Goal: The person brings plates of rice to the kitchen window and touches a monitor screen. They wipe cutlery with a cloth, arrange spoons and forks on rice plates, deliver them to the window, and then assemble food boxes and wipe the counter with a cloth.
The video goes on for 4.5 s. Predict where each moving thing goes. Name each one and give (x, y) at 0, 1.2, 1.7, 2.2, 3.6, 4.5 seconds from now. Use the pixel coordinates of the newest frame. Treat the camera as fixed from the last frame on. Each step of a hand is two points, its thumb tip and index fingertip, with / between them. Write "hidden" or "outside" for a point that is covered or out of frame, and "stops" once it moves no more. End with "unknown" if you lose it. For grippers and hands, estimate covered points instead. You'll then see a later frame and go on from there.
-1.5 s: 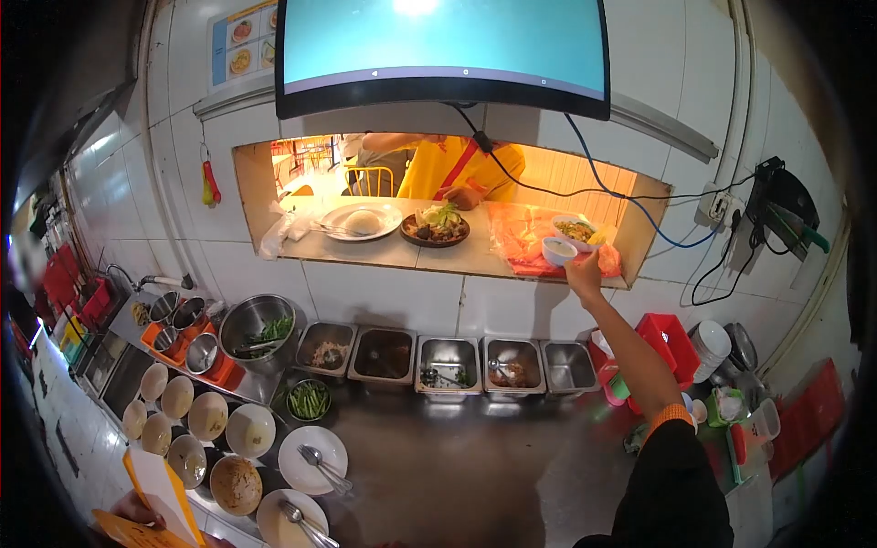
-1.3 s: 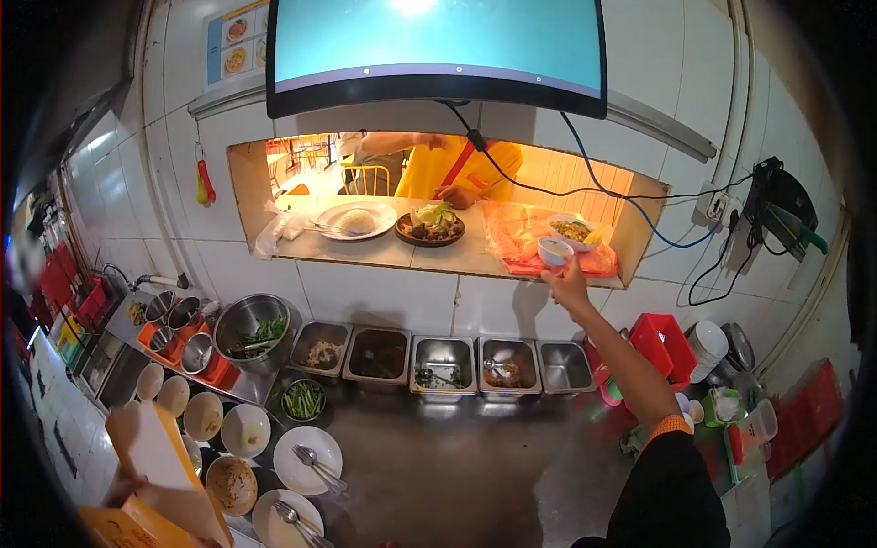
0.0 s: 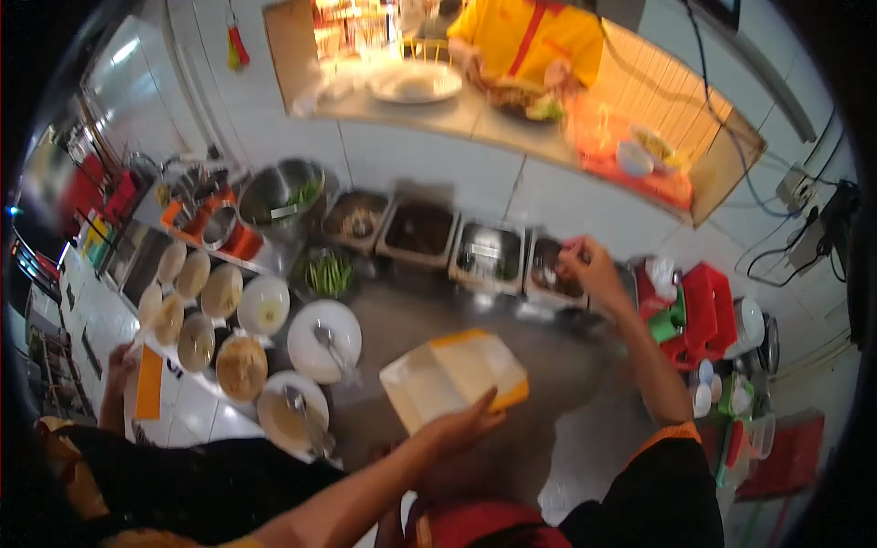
green cloth: (653, 391) (653, 391) (651, 392) (647, 395) (654, 424) (654, 424)
yellow and white food box: hidden (590, 430) (593, 436) (561, 402) stops
left hand: (474, 422)/(489, 409) (467, 540)/(461, 546) (573, 483)/(560, 484) (511, 417)/(507, 401) outside outside
right hand: (564, 256)/(566, 249) (639, 490)/(642, 484) (662, 427)/(668, 415) (661, 421)/(663, 409) (670, 283)/(672, 265) (678, 284)/(680, 264)

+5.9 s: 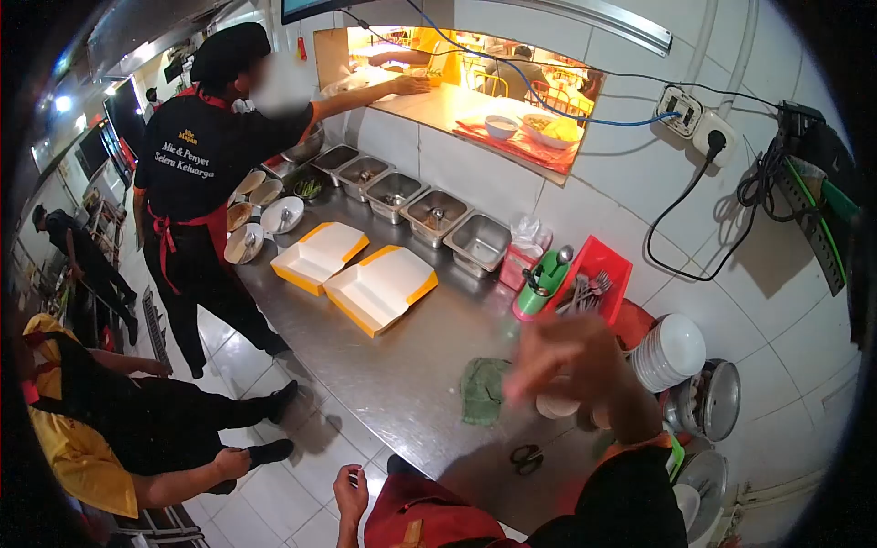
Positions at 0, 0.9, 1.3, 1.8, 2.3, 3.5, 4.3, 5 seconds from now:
bunch of clear plastic sheets: (530, 234) (510, 224) (518, 199) (428, 310) (479, 309) (427, 331) (306, 314) (290, 352)
clear plastic sheet: hidden hidden hidden hidden (431, 339) (389, 377) stops
clear plastic sheet: hidden hidden hidden hidden hidden hidden (533, 286) (379, 286)
left hand: (360, 471)/(359, 468) (342, 380)/(341, 377) (368, 358)/(367, 355) (448, 325)/(455, 328) (396, 342)/(401, 347) (434, 358)/(441, 353) (296, 329)/(305, 331) (295, 368)/(306, 372)
right hand: (522, 383)/(541, 371) (529, 228)/(538, 225) (545, 197)/(551, 204) (458, 339)/(463, 337) (528, 320)/(530, 327) (455, 369)/(470, 370) (489, 285)/(488, 283) (355, 305)/(356, 302)

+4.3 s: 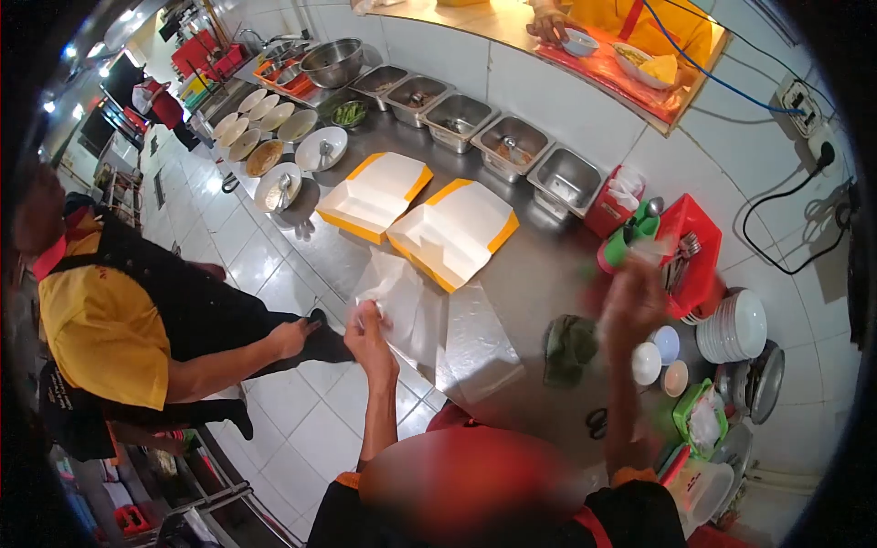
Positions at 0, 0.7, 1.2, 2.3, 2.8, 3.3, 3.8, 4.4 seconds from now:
bunch of clear plastic sheets: (389, 293) (391, 355) (466, 345) (440, 318) (367, 354) (357, 365) (373, 352) (370, 361)
clear plastic sheet: (647, 255) (457, 233) (441, 244) stops
clear plastic sheet: hidden hidden hidden (564, 332) (446, 165) (354, 204) (366, 201) (362, 208)
left hand: (369, 304)/(379, 304) (374, 356)/(388, 357) (437, 325)/(449, 335) (415, 330)/(419, 328) (354, 372)/(358, 371) (341, 378)/(345, 379) (353, 365)/(357, 364) (349, 370)/(352, 370)
right hand: (625, 263)/(622, 259) (442, 268)/(440, 260) (508, 338)/(511, 344) (609, 309)/(604, 310) (413, 177)/(423, 182) (331, 207)/(344, 202) (376, 199)/(386, 193) (365, 225)/(364, 208)

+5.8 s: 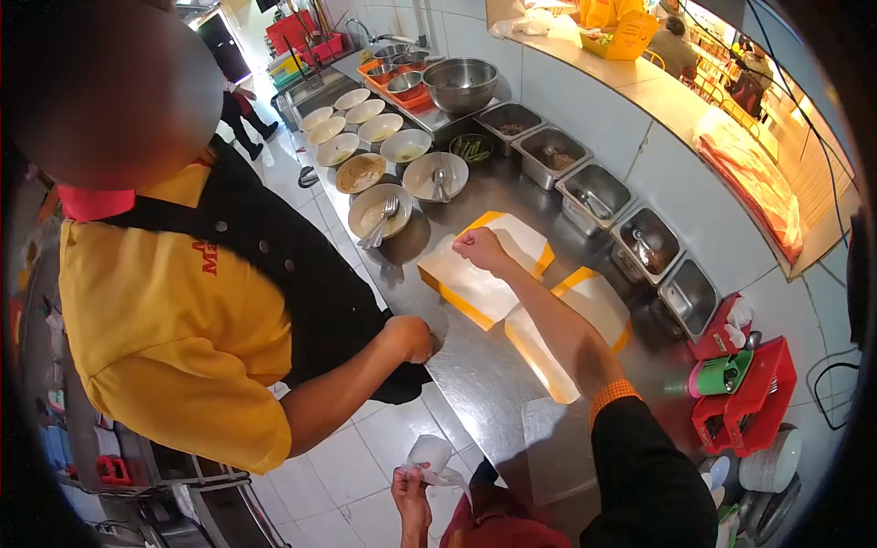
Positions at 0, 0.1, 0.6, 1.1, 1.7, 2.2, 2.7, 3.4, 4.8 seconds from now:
bunch of clear plastic sheets: (434, 463) (433, 464) (508, 461) (567, 459) (559, 442) (560, 440) (551, 421) (573, 457) (620, 472)
clear plastic sheet: (558, 449) (558, 449) (558, 449) (558, 449) (558, 449) (558, 449) (564, 471) (571, 471) (619, 479)
clear plastic sheet: (470, 275) (470, 275) (506, 295) stops
left hand: (414, 470)/(415, 468) (414, 470)/(415, 468) (472, 441)/(476, 435) (550, 444)/(547, 432) (535, 436)/(531, 431) (540, 444)/(540, 425) (545, 452)/(539, 431) (563, 446)/(548, 419) (605, 463)/(608, 451)
right hand: (455, 249)/(460, 252) (457, 250)/(464, 252) (555, 410)/(545, 370) (614, 445)/(589, 440) (585, 451)/(589, 444) (573, 413)/(580, 409) (563, 419)/(581, 408) (591, 455)/(598, 433) (665, 461)/(662, 437)

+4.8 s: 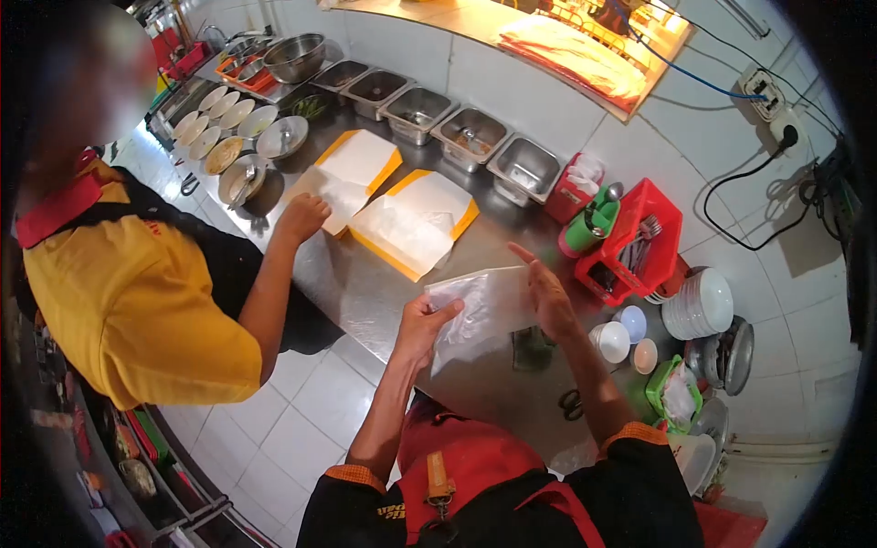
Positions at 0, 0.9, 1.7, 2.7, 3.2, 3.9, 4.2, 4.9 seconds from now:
bunch of clear plastic sheets: (478, 310) (486, 306) (474, 300) (623, 185) (590, 182) (586, 169) stops
clear plastic sheet: (478, 315) (488, 312) (475, 304) (624, 174) hidden hidden hidden hidden
left hand: (460, 306)/(461, 296) (426, 299)/(429, 284) (452, 311)/(453, 306) (376, 328)/(380, 327) (379, 349)/(383, 347) (360, 368)/(365, 366) (380, 352)/(386, 351) (423, 331)/(428, 331)
right hand: (515, 283)/(505, 263) (518, 302)/(515, 298) (499, 304)/(492, 293) (646, 175)/(638, 168) (610, 201)/(605, 196) (584, 171)/(580, 145) (463, 84)/(476, 44) (508, 279)/(503, 250)

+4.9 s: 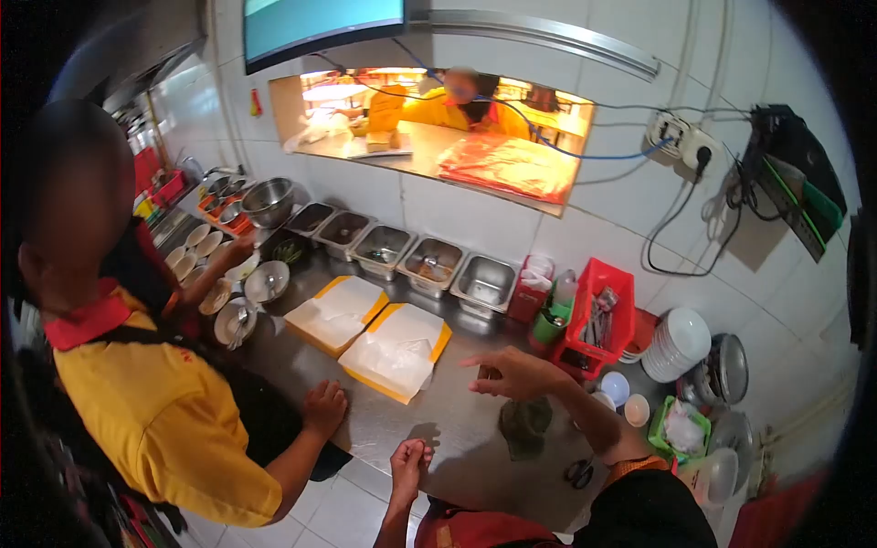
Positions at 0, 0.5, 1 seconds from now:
green cloth: (525, 425) (527, 421) (527, 398)
left hand: (420, 443)/(424, 443) (521, 420)/(510, 414) (466, 432)/(465, 433)
right hand: (476, 388)/(468, 366) (551, 451)/(552, 435) (508, 390)/(513, 371)

